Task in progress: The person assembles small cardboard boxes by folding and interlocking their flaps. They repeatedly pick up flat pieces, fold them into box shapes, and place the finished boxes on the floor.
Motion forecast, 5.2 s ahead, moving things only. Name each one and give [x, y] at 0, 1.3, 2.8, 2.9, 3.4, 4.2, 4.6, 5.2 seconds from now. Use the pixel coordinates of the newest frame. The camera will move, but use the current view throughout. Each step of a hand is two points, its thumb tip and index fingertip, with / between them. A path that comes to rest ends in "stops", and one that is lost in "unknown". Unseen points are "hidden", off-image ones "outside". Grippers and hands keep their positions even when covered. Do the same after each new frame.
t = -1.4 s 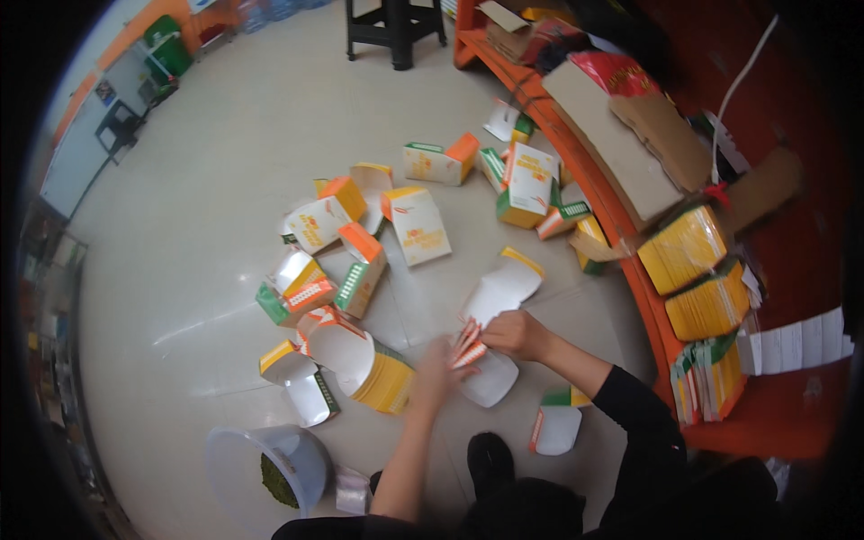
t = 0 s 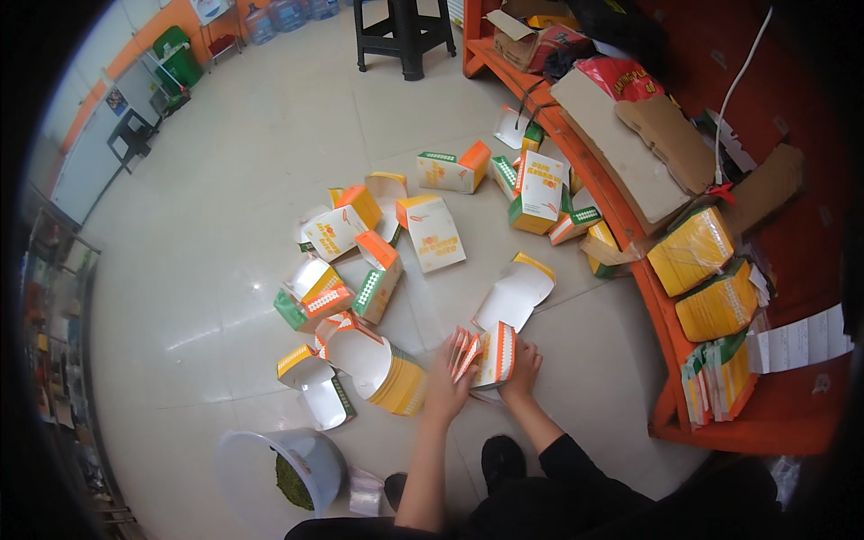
stack of nested orange-edged paper boxes: [471, 359] [489, 371] [453, 360] [458, 359] [454, 359] [463, 361] [477, 360] [477, 363]
white, orange and green paper food box: [495, 355] [504, 382] hidden hidden hidden hidden hidden hidden
white, orange and green paper food box: [516, 293] [516, 293] [484, 360] [486, 355] [479, 356] [489, 363] [496, 370] hidden
left hand: [471, 366]/[456, 337] [496, 398]/[481, 338] [444, 368]/[444, 341] [446, 370]/[447, 343] [443, 368]/[444, 341] [461, 372]/[456, 344] [481, 379]/[476, 341] [448, 373]/[462, 338]
right hand: [500, 362]/[507, 344] [518, 365]/[510, 358] [505, 364]/[513, 341] [506, 366]/[515, 340] [503, 353]/[501, 330] [457, 370]/[453, 351] [504, 347]/[496, 338] [464, 292]/[462, 261]

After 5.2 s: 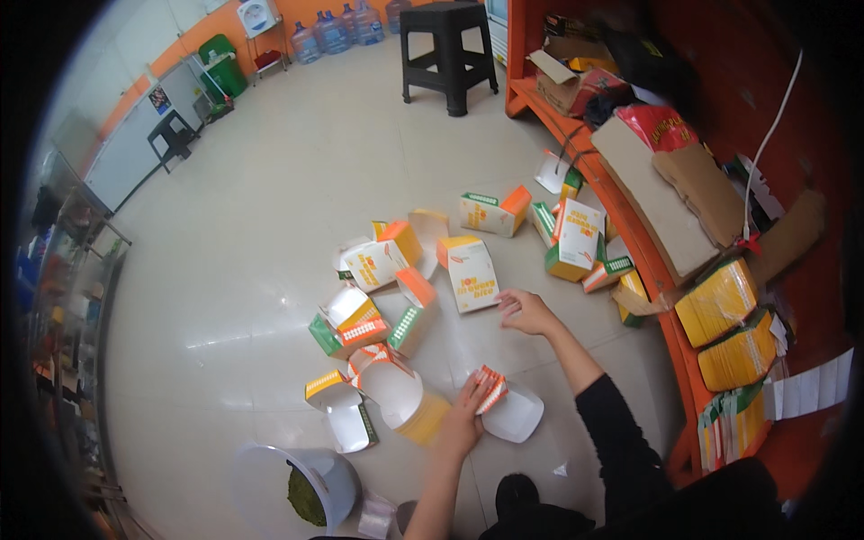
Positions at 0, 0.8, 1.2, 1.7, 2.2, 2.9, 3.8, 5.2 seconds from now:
white, orange and green paper food box: [470, 273] [557, 341] [524, 419] [517, 389] [514, 407] hidden hidden hidden
white, orange and green paper food box: [413, 312] [413, 312] [413, 312] [413, 312] [413, 312] [413, 312] [549, 333] [523, 406]
left hand: [475, 411]/[492, 379] [471, 412]/[486, 377] [476, 411]/[492, 378] [481, 410]/[495, 381] [513, 431]/[499, 379] [492, 407]/[497, 376] [477, 406]/[481, 373] [514, 420]/[499, 377]
right hand: [496, 333]/[497, 303] [587, 348]/[578, 310] [540, 390]/[524, 386] [500, 404]/[503, 390] [483, 411]/[490, 384] [519, 382]/[511, 376] [538, 368]/[551, 371] [536, 385]/[529, 380]

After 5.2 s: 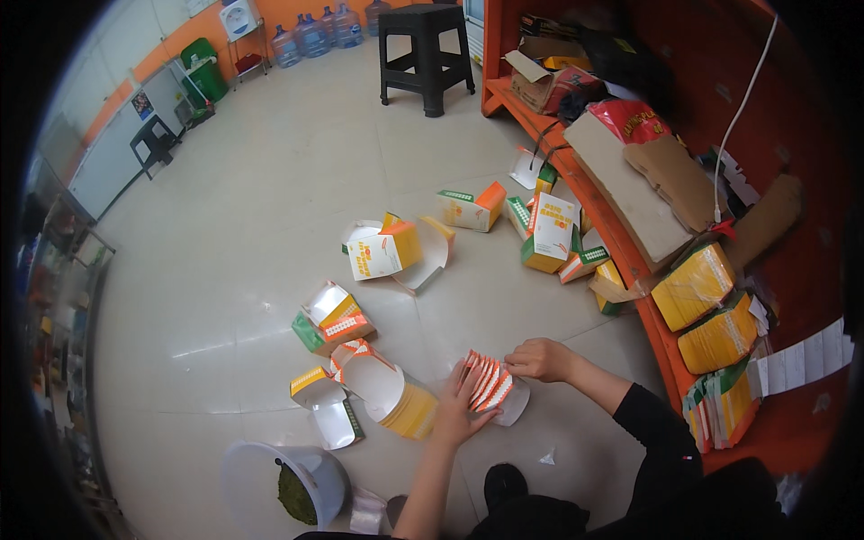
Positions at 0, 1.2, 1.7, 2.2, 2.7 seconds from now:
white, orange and green paper food box: [362, 232] [529, 361] [506, 402] [516, 391] hidden
left hand: [496, 409]/[478, 367] [459, 390]/[453, 363] [485, 402]/[476, 370] [506, 422]/[473, 369] [477, 402]/[467, 370]
right hand: [516, 373]/[509, 369] [516, 398]/[517, 382] [480, 426]/[482, 413] [532, 384]/[526, 369] [504, 367]/[491, 349]

